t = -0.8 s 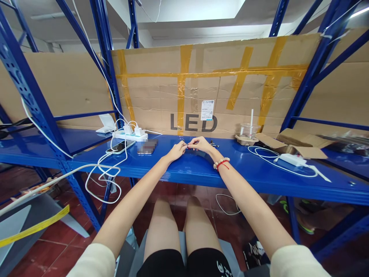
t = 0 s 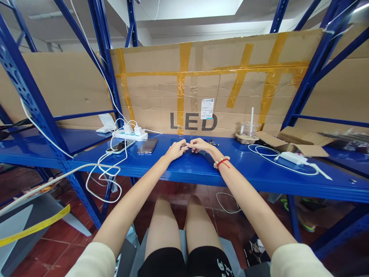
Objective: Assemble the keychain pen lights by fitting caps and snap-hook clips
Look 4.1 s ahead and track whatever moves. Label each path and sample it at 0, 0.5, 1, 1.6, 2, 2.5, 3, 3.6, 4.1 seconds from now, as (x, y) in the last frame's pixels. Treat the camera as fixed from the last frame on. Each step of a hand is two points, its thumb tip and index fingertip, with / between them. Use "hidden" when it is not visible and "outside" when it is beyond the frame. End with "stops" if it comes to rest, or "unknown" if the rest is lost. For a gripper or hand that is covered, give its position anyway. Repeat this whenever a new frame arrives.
small keychain pen light: (187, 145) (187, 143) (186, 143) (187, 146) (187, 146) (186, 145) (176, 138) stops
left hand: (188, 147)/(187, 148) (187, 144)/(188, 144) (186, 143)/(188, 144) (187, 146)/(187, 148) (187, 148)/(191, 144) (185, 145)/(188, 146) (177, 137)/(179, 138) (176, 136)/(179, 140) (178, 138)/(179, 143)
right hand: (183, 145)/(193, 147) (184, 141)/(189, 146) (186, 144)/(187, 144) (185, 148)/(189, 147) (185, 148)/(188, 148) (184, 145)/(186, 146) (195, 137)/(195, 138) (188, 146)/(188, 146) (201, 138)/(199, 139)

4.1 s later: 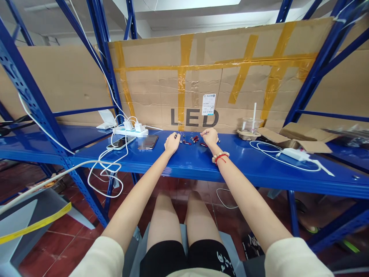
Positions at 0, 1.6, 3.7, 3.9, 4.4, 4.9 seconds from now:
small keychain pen light: (176, 135) (190, 139) (176, 138) stops
left hand: (179, 134)/(179, 139) (191, 138)/(191, 141) (176, 134)/(178, 137) (173, 134)/(175, 136) (175, 134)/(177, 136) (176, 134)/(178, 136)
right hand: (202, 134)/(200, 135) (187, 141)/(186, 142) unknown

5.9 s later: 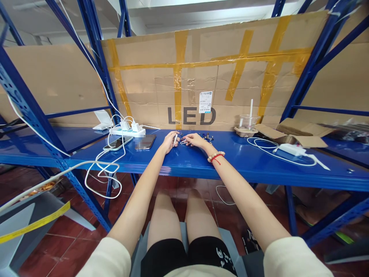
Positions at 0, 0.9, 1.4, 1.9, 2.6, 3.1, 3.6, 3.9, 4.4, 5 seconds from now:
left hand: (177, 133)/(179, 132) (178, 134)/(180, 133) (182, 136)/(174, 127) (183, 137)/(181, 134) (184, 132)/(179, 138) (183, 137)/(176, 136) (181, 137)/(176, 139) (185, 137)/(177, 138) (179, 137)/(177, 138) (183, 137)/(178, 138)
right hand: (185, 139)/(182, 140) (185, 144)/(183, 143) (188, 140)/(187, 139) (190, 131)/(189, 130) (181, 138)/(180, 133) (181, 138)/(179, 135) (184, 134)/(183, 133) (183, 135)/(180, 133) (180, 140)/(179, 139) (183, 141)/(184, 146)

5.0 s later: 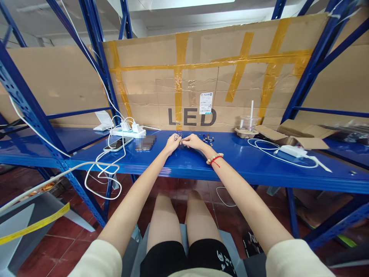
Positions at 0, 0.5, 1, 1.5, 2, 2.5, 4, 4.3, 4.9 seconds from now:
left hand: (183, 138)/(178, 139) (182, 134)/(178, 137) (187, 137)/(178, 138) (178, 134)/(176, 136) (182, 135)/(176, 136) (184, 133)/(178, 136) (182, 136)/(181, 136) (182, 136)/(183, 136) (185, 139)/(187, 139)
right hand: (184, 142)/(184, 147) (184, 138)/(182, 142) (184, 134)/(182, 140) (181, 143)/(178, 143) (190, 141)/(188, 140) (183, 134)/(182, 137) (185, 131)/(184, 130) (184, 133)/(183, 133) (186, 139)/(185, 133)

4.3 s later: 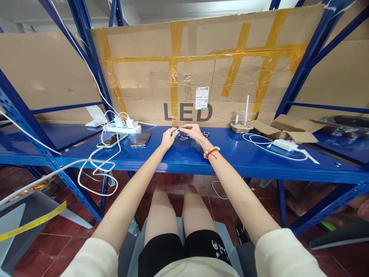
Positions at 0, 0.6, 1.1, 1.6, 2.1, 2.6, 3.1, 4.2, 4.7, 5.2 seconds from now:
right hand: (179, 129)/(179, 128) (181, 134)/(180, 128) (180, 132)/(179, 129) (181, 132)/(181, 133) (179, 130)/(180, 134) (179, 129)/(181, 133) (181, 134)/(181, 134) (180, 137)/(185, 139) (180, 131)/(181, 133) (181, 134)/(182, 134)

